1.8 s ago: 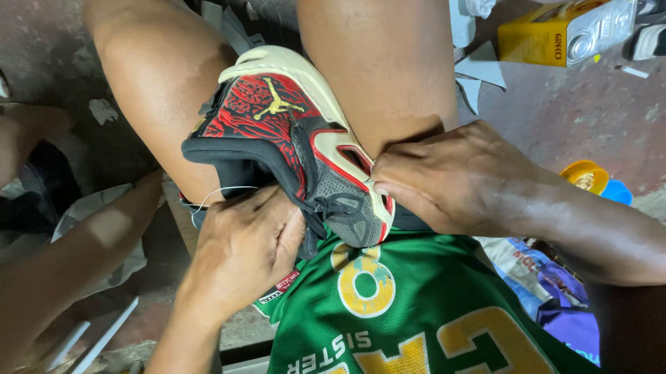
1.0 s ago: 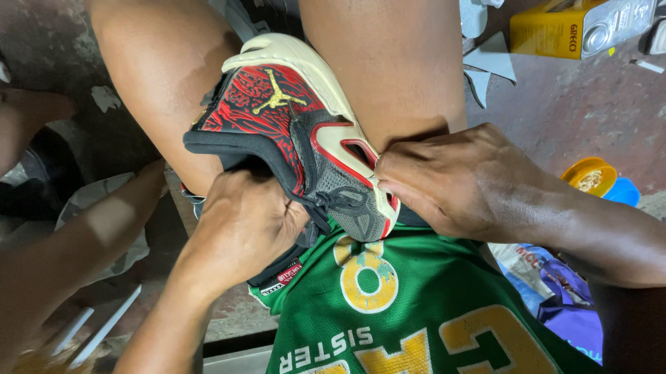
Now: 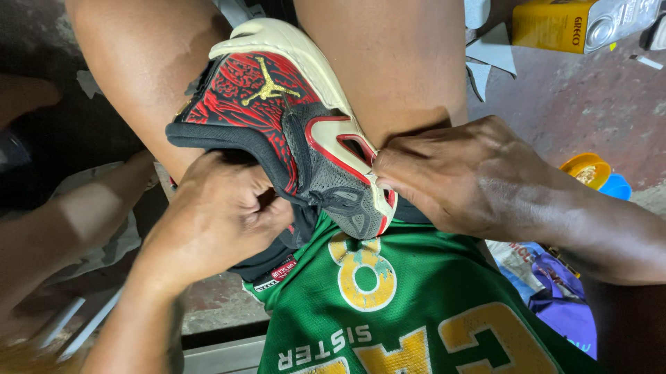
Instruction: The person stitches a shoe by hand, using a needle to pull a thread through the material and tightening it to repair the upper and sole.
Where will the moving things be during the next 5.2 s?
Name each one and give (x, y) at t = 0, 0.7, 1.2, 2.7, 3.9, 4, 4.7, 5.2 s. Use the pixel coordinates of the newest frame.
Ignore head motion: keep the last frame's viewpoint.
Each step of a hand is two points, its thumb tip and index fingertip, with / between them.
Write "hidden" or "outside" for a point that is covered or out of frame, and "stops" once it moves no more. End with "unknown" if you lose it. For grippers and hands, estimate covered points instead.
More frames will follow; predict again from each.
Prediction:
stitching awl with brass-colored handle: hidden hidden hidden hidden (434, 183) (430, 188) (433, 184) (403, 164)
white stitching thread: hidden hidden hidden (182, 200) (374, 162) stops
left hand: (287, 206)/(284, 193) (278, 203)/(271, 192) (283, 193)/(289, 183) (296, 191)/(298, 171) (373, 179)/(355, 139) (373, 186)/(358, 142) (373, 180)/(355, 131) (368, 176)/(345, 136)
right hand: (390, 184)/(388, 172) (398, 187)/(385, 172) (388, 189)/(386, 178) (377, 189)/(375, 170) (405, 168)/(390, 191) (409, 169)/(396, 201) (420, 176)/(416, 183) (458, 190)/(431, 166)

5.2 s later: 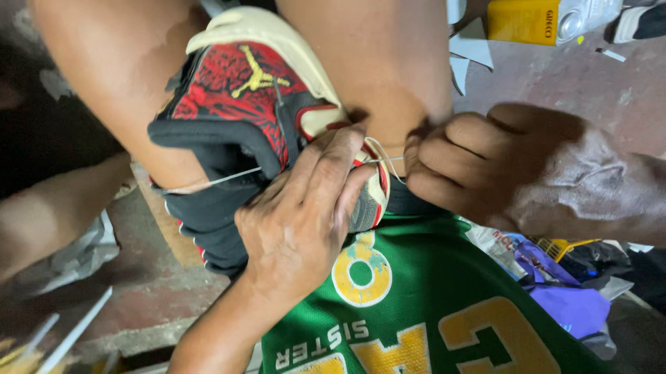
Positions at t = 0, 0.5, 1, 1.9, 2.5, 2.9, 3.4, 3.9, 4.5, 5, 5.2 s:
red, black and cream sneaker: (283, 116) (279, 118) (283, 119) (298, 117) (284, 123) (282, 125) (294, 119) (293, 129) (298, 122) (299, 139) (303, 143)
stitching awl with brass-colored handle: (404, 158) (474, 183) (443, 167) (431, 164) (421, 161) (387, 156) (442, 173) (438, 142) (411, 169) (390, 191) (392, 187)
white stitching thread: (379, 156) (380, 164) (389, 166) (393, 156) (343, 184) (344, 184) (388, 192) (395, 150) (410, 129) (416, 140) (425, 140)
left hand: (372, 170)/(350, 130) (362, 174)/(340, 133) (363, 198)/(358, 161) (354, 173)/(357, 166) (315, 207)/(310, 177) (301, 203)/(300, 185) (384, 209)/(398, 136) (401, 224)/(393, 119) (409, 217)/(389, 111) (289, 208)/(268, 215) (243, 200)/(204, 253)
right hand: (458, 182)/(433, 159) (456, 163)/(444, 178) (468, 176)/(455, 179) (432, 209)/(404, 195) (408, 180)/(403, 164) (380, 171)/(389, 156) (418, 202)/(415, 200) (414, 138)/(426, 127) (405, 210)/(397, 165) (354, 229)/(361, 166) (348, 206)/(361, 159)

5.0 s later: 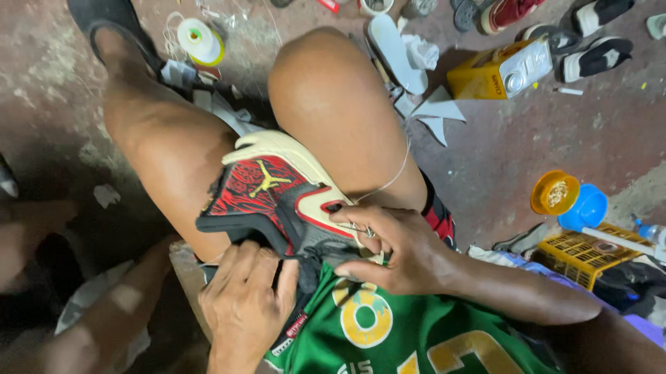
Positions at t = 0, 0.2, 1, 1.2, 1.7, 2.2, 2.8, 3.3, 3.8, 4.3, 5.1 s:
red, black and cream sneaker: (289, 203) (295, 203) (289, 199) (289, 202) (288, 202) (287, 201) (282, 195) stops
stitching awl with brass-colored handle: (368, 232) (371, 228) (366, 223) (366, 226) (367, 222) (366, 225) (365, 224) (364, 223) (373, 216) (351, 208) (343, 223)
white stitching thread: (383, 187) (393, 185) (392, 178) (393, 181) (396, 180) (394, 179) (390, 171) (388, 178) (343, 209) (337, 214) (328, 220)
left hand: (290, 257)/(273, 266) (254, 256)/(227, 305) (297, 260)/(285, 256) (292, 257)/(285, 251) (164, 264)/(172, 263) (299, 254)/(288, 252) (289, 253)/(281, 245) (290, 251)/(275, 262) (299, 248)/(296, 235) (292, 254)/(276, 261) (281, 257)/(250, 292)
right hand: (346, 267)/(340, 216) (339, 248)/(341, 209) (340, 243)/(341, 204) (341, 243)/(341, 205) (341, 241)/(343, 201) (341, 246)/(339, 201) (391, 252)/(370, 180) (368, 232)/(374, 225) (346, 234)/(361, 234) (320, 215)/(341, 217) (315, 229)/(335, 231)

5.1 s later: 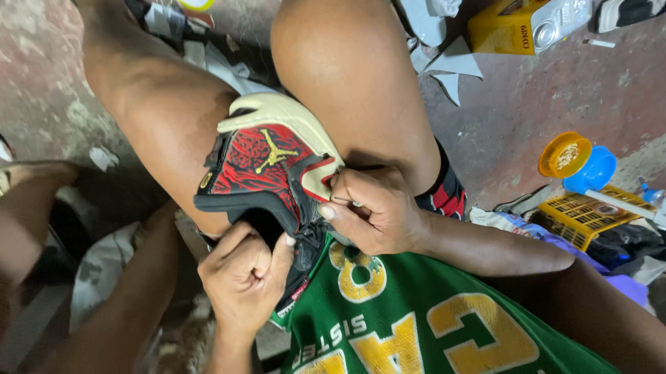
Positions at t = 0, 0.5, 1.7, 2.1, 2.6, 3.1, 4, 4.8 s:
red, black and cream sneaker: (290, 177) (290, 181) (293, 180) (290, 176) (288, 177) (287, 173) (286, 180) (296, 199)
stitching awl with brass-colored handle: (356, 205) (439, 167) (385, 204) (367, 203) (362, 201) hidden hidden hidden
white stitching thread: (339, 199) (374, 165) (217, 221) stops
left hand: (291, 237)/(259, 273) (323, 262)/(285, 216) (342, 228)/(323, 203) (346, 223)/(326, 201) (343, 219)/(325, 211) (339, 217)/(322, 204) (331, 221)/(318, 203) (363, 274)/(334, 252)
right hand: (327, 210)/(348, 212) (440, 136)/(411, 146) (411, 215)/(395, 202) (401, 216)/(371, 198) (402, 225)/(367, 193) (400, 220)/(368, 192) (394, 230)/(363, 200) (399, 215)/(386, 200)

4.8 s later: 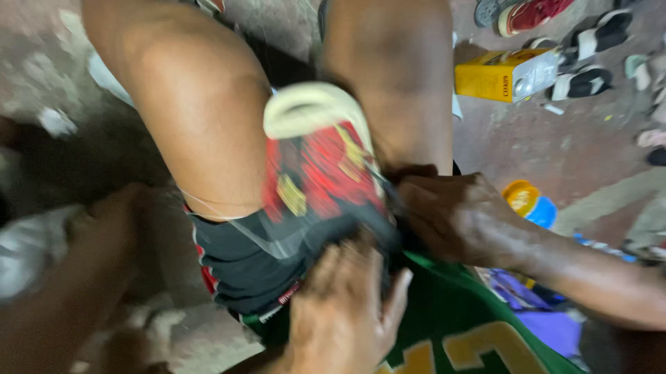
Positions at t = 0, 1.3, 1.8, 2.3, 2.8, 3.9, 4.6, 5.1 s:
red, black and cream sneaker: (328, 187) (373, 170) (358, 169) (346, 165) (310, 161) (325, 153) (326, 159) (358, 161)
stitching awl with brass-colored handle: hidden hidden hidden hidden hidden hidden (412, 197) (428, 207)
white stitching thread: (229, 220) (271, 211) (300, 232) (325, 251) (216, 197) (223, 184) (237, 190) (404, 205)
left hand: (405, 269)/(377, 243) (380, 272)/(380, 262) (347, 243)/(325, 221) (357, 281)/(362, 267) (321, 236)/(306, 237) (328, 219)/(334, 199) (333, 214)/(338, 198) (385, 228)/(385, 219)
right hand: (425, 218)/(415, 201) (431, 202)/(425, 194) (427, 206)/(417, 197) (427, 205)/(419, 198) (423, 215)/(408, 202) (437, 219)/(427, 193) (425, 208)/(432, 187) (444, 214)/(421, 200)

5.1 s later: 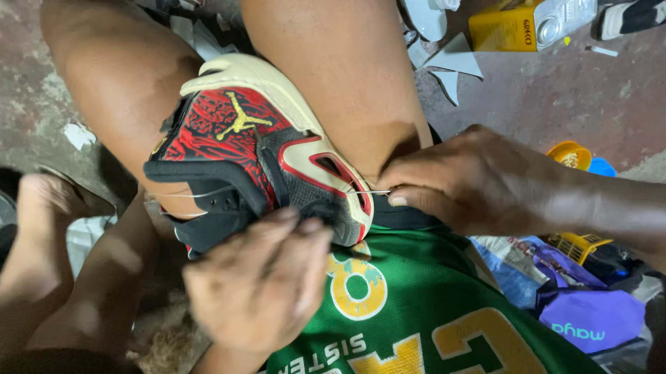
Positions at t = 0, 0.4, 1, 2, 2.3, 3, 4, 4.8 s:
red, black and cream sneaker: (268, 154) (264, 151) (266, 149) (255, 160) (264, 149) (263, 147) (266, 153) (275, 150)
stitching awl with brass-colored handle: (381, 192) (384, 189) (419, 207) (419, 204) (419, 197) (372, 177) (389, 174) (414, 184)
white stitching thread: (359, 192) (363, 190) (362, 191) (379, 198) (381, 192) (355, 182) (360, 186) (359, 205)
left hand: (313, 222)/(302, 214) (357, 202)/(323, 170) (357, 202)/(324, 168) (344, 200)/(312, 174) (335, 226)/(320, 210) (348, 192)/(333, 179) (348, 195)/(338, 186) (335, 222)/(334, 178)
right hand: (395, 199)/(377, 185) (399, 198)/(399, 189) (394, 195)/(382, 207) (437, 211)/(419, 208) (431, 206)/(412, 203) (364, 191)/(358, 168) (370, 183)/(379, 177) (404, 211)/(407, 203)

